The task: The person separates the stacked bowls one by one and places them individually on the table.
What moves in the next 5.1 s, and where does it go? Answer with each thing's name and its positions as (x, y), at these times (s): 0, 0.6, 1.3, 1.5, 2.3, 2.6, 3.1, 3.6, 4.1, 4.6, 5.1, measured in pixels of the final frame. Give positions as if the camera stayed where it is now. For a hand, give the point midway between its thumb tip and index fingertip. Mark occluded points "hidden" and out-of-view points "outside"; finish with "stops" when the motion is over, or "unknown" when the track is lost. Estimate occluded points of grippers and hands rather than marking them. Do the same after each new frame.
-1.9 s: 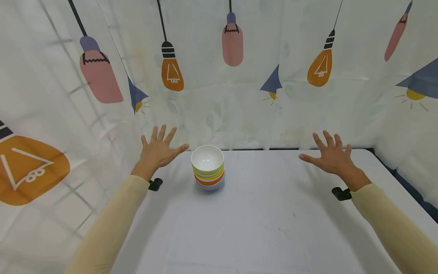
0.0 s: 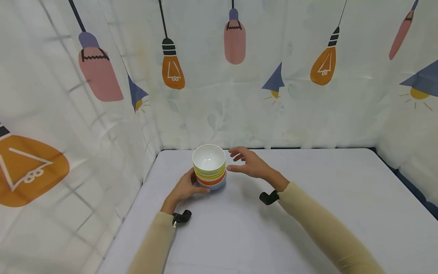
white bowl: (209, 158) (208, 158) (208, 157) (208, 158) (209, 157) (210, 156) (215, 150) (236, 148) (253, 153) (268, 156) (281, 157)
right hand: (221, 160) (209, 159) (205, 159) (205, 159) (204, 159) (205, 158) (210, 152) (231, 151) (251, 155) (264, 157) (278, 158)

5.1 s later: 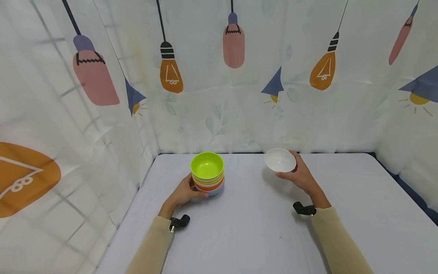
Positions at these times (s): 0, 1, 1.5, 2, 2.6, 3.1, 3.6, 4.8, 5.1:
white bowl: (281, 161) (294, 166) (302, 165) (305, 164) (308, 161) stops
right hand: (277, 162) (293, 166) (301, 165) (305, 164) (307, 161) (308, 161) (308, 161) (310, 151) (294, 148)

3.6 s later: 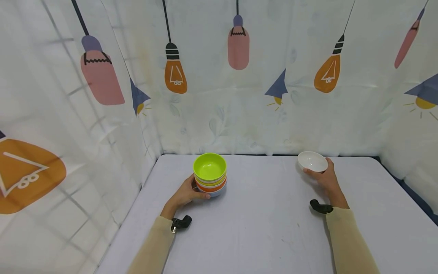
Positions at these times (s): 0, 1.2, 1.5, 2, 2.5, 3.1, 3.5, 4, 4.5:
right hand: (312, 164) (313, 154) (298, 150) (263, 157) (237, 172) (217, 169) (210, 168) (206, 167) (204, 168)

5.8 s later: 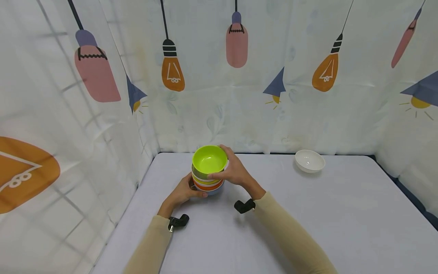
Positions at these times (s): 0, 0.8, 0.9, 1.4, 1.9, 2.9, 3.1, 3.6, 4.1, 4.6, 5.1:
lime green bowl: (209, 160) (227, 154) (230, 154) (242, 156) (248, 157) (265, 154) (267, 155) (272, 159) (275, 161) stops
right hand: (204, 161) (222, 155) (225, 156) (238, 157) (244, 157) (262, 154) (265, 155) (270, 159) (272, 161) stops

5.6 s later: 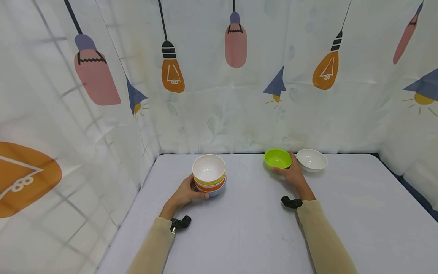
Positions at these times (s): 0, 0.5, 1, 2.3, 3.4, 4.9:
right hand: (275, 161) (276, 160) (276, 160) (275, 149) (232, 161) (208, 170)

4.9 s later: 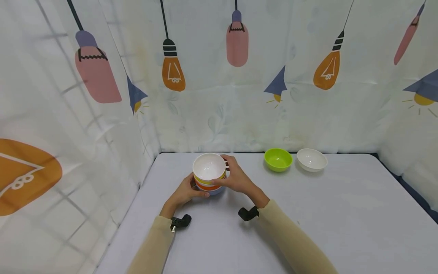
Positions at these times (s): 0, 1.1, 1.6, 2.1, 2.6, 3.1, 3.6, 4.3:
pinkish white bowl: (209, 167) (209, 167) (208, 166) (209, 164) (211, 163) (213, 162) (216, 160) (225, 155)
right hand: (208, 169) (203, 168) (202, 168) (202, 167) (204, 165) (208, 164) (212, 161) (222, 155)

